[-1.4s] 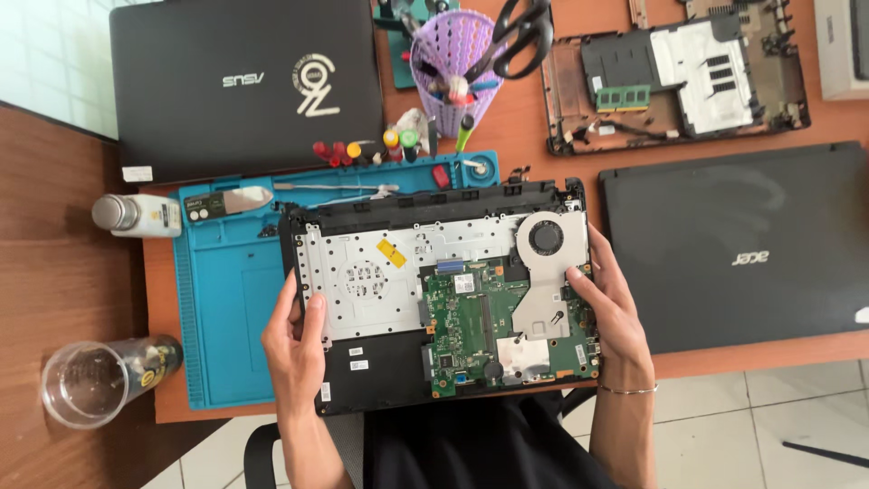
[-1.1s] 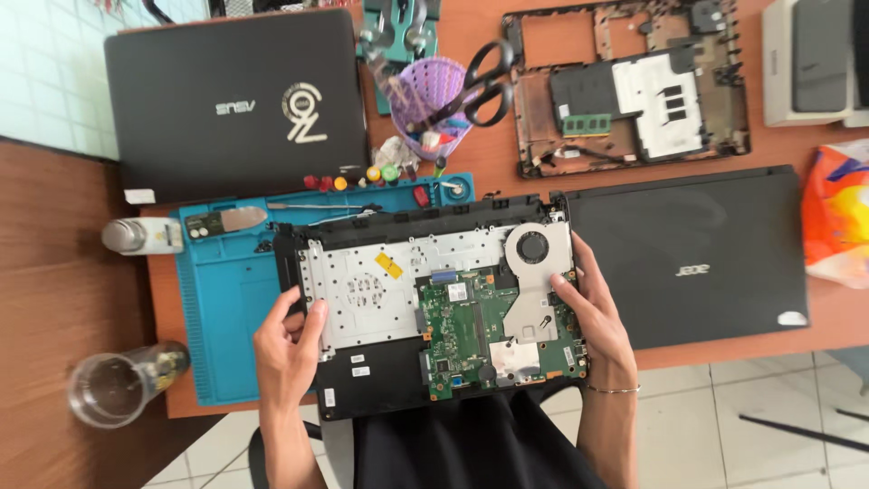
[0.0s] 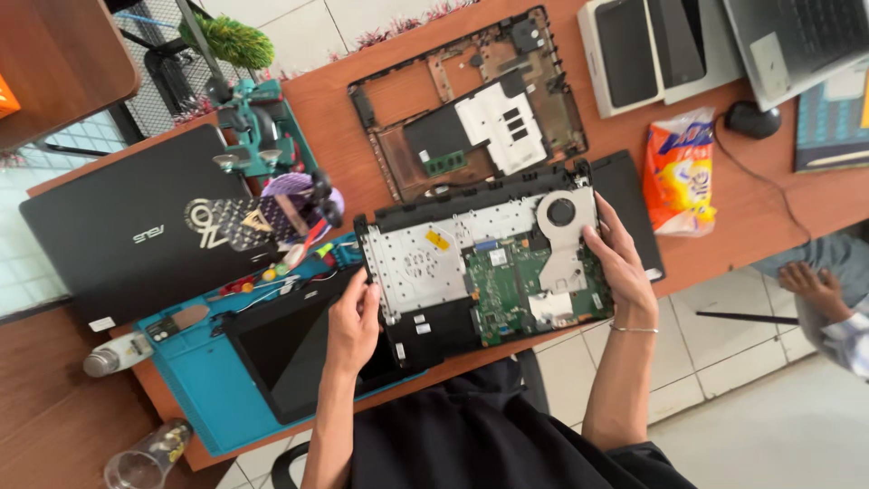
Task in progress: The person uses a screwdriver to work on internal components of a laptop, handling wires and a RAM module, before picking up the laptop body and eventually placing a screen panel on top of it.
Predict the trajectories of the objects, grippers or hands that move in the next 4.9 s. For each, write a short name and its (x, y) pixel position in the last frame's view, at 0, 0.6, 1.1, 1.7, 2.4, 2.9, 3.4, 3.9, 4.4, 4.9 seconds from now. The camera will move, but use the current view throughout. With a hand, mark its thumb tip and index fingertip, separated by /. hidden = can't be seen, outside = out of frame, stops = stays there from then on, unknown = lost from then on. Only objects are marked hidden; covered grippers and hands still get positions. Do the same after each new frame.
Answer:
open laptop body with exposed green motherboard and fan: (482, 265) (471, 135) (464, 103) (461, 98) (464, 97) (491, 115) stops
left hand: (376, 290)/(371, 270) (373, 176)/(365, 163) (373, 142)/(365, 128) (378, 148)/(365, 139) (386, 164)/(372, 149) (401, 217)/(395, 199) (310, 358)/(307, 349) (275, 364)/(267, 360) (280, 367)/(274, 363) (284, 365)/(272, 362)
right hand: (584, 230)/(591, 195) (555, 83)/(565, 53) (543, 56)/(553, 28) (542, 64)/(552, 36) (545, 68)/(556, 40) (560, 127)/(569, 97) (436, 283)/(428, 263) (439, 288)/(440, 261) (433, 303)/(437, 275) (437, 300)/(440, 271)

